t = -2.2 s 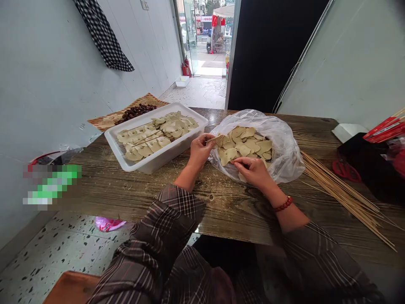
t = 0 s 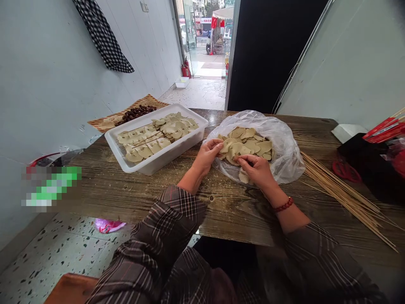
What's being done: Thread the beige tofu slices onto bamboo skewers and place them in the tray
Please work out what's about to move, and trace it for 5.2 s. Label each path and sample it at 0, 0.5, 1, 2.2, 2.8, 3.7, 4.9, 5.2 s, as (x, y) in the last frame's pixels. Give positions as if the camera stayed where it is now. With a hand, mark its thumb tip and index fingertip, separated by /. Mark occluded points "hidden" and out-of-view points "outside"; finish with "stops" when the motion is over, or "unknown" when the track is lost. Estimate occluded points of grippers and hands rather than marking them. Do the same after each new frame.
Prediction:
bamboo skewer loaded with tofu slices: (230, 153) (230, 153) (229, 152) (244, 142) (262, 133) (262, 133) (229, 157) (230, 157)
beige tofu slice: hidden hidden hidden hidden hidden (231, 153) (207, 136) (208, 136)
left hand: (227, 145)/(224, 145) (227, 147)/(220, 147) (227, 144)/(228, 144) (227, 142)/(225, 143) (216, 139)/(220, 134) (230, 153)/(230, 150) (206, 137)/(201, 136) (206, 138)/(203, 137)
right hand: (238, 160)/(234, 161) (237, 160)/(233, 163) (236, 161)/(233, 163) (249, 151)/(245, 155) (265, 141)/(259, 145) (265, 141)/(258, 146) (236, 166)/(234, 169) (237, 166)/(234, 169)

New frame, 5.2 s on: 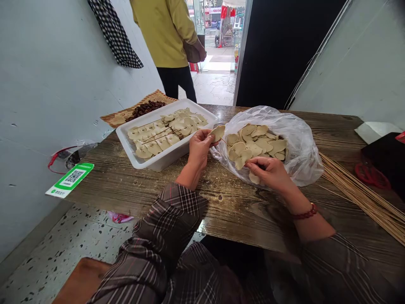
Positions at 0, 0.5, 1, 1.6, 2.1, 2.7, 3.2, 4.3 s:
bamboo skewer loaded with tofu slices: (240, 155) (240, 156) (238, 156) (238, 156) (238, 155) (241, 151) (240, 151) (260, 134)
beige tofu slice: (218, 133) (221, 135) (219, 136) (223, 137) (225, 138) (232, 142) (234, 142) hidden
left hand: (216, 134)/(212, 134) (221, 137)/(218, 136) (217, 135)/(214, 134) (221, 136)/(217, 137) (225, 139)/(218, 140) (232, 143)/(230, 142) (231, 140)/(231, 140) (235, 142)/(233, 140)
right hand: (247, 165)/(244, 168) (247, 165)/(244, 168) (247, 165)/(244, 168) (246, 165)/(243, 167) (245, 165)/(243, 168) (247, 159)/(244, 166) (246, 159)/(243, 166) (265, 147)/(259, 150)

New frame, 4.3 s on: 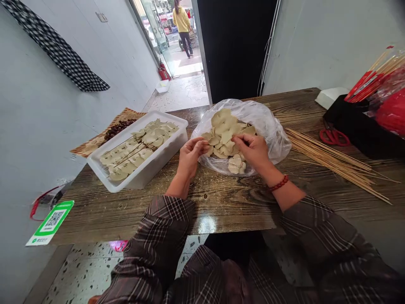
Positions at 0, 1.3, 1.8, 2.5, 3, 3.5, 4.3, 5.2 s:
bamboo skewer loaded with tofu slices: (227, 128) (236, 118) (232, 122) (213, 153) (213, 152) (212, 151) stops
beige tofu slice: hidden (219, 142) (206, 141) (185, 137) (186, 136) (188, 137) (189, 141) (190, 142)
left hand: (206, 142)/(205, 140) (215, 147)/(215, 147) (204, 146)/(200, 147) (185, 139)/(182, 137) (185, 139)/(182, 137) (191, 139)/(188, 139) (186, 138)/(184, 141) (188, 140)/(186, 142)
right hand: (233, 140)/(230, 144) (242, 129)/(238, 134) (238, 136)/(236, 139) (225, 160)/(225, 164) stops

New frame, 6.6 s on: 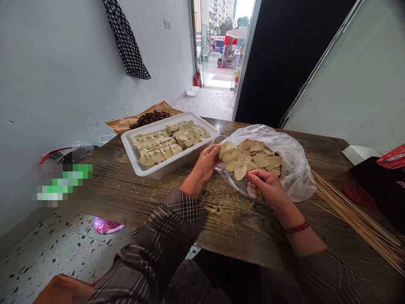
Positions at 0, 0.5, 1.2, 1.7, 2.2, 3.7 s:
bamboo skewer loaded with tofu slices: (235, 162) (228, 160) (230, 161) (239, 157) (275, 141) (257, 143)
beige tofu slice: (226, 150) (219, 149) (223, 149) (230, 146) (274, 129) (255, 130)
left hand: (223, 146)/(223, 148) (222, 146)/(222, 145) (227, 148)/(225, 148) (229, 148)/(229, 147) (245, 171)/(245, 172) (239, 173)/(243, 172)
right hand: (248, 175)/(244, 179) (244, 178)/(241, 181) (244, 177)/(239, 177) (251, 172)/(244, 171) (278, 157)/(270, 156) (268, 162)/(262, 163)

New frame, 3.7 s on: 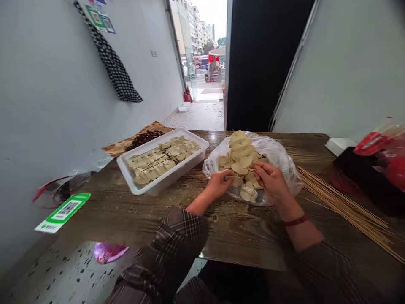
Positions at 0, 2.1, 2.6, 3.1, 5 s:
bamboo skewer loaded with tofu slices: (242, 150) (164, 135) (168, 142) (168, 143) (171, 141)
beige tofu slice: (239, 139) (174, 130) (177, 136) (178, 139) hidden
left hand: (233, 179)/(237, 178) (148, 149)/(147, 150) (148, 152)/(150, 153) (150, 149)/(152, 149) (224, 164)/(221, 159)
right hand: (254, 166)/(251, 168) (247, 174)/(243, 171) (246, 173)/(243, 171) (247, 172)/(242, 171) (258, 158)/(252, 158)

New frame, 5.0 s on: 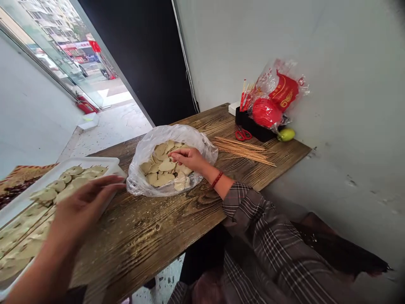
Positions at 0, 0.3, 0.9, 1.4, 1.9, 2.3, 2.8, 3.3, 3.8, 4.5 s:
thin bamboo skewer: hidden hidden (236, 151) (174, 180) (162, 201) (169, 208) (182, 212) (184, 168) (185, 165) (185, 177)
beige tofu slice: hidden hidden hidden (150, 191) (137, 202) (136, 200) (153, 195) (164, 155) (168, 151) (168, 162)
left hand: (127, 185)/(129, 180) (158, 191)/(159, 183) (148, 187)/(154, 185) (146, 189)/(152, 189) (131, 196)/(141, 196) (128, 197)/(139, 191) (143, 194)/(155, 191) (152, 184)/(154, 181) (164, 171)/(167, 170) (162, 182)/(164, 186)
right hand: (171, 157)/(168, 159) (214, 157)/(211, 155) (237, 154)/(238, 154) (163, 180)/(164, 177) (146, 203)/(159, 202) (151, 210)/(161, 201) (156, 200)/(164, 200) (170, 155)/(170, 155) (174, 152)/(171, 154) (167, 165)/(166, 167)

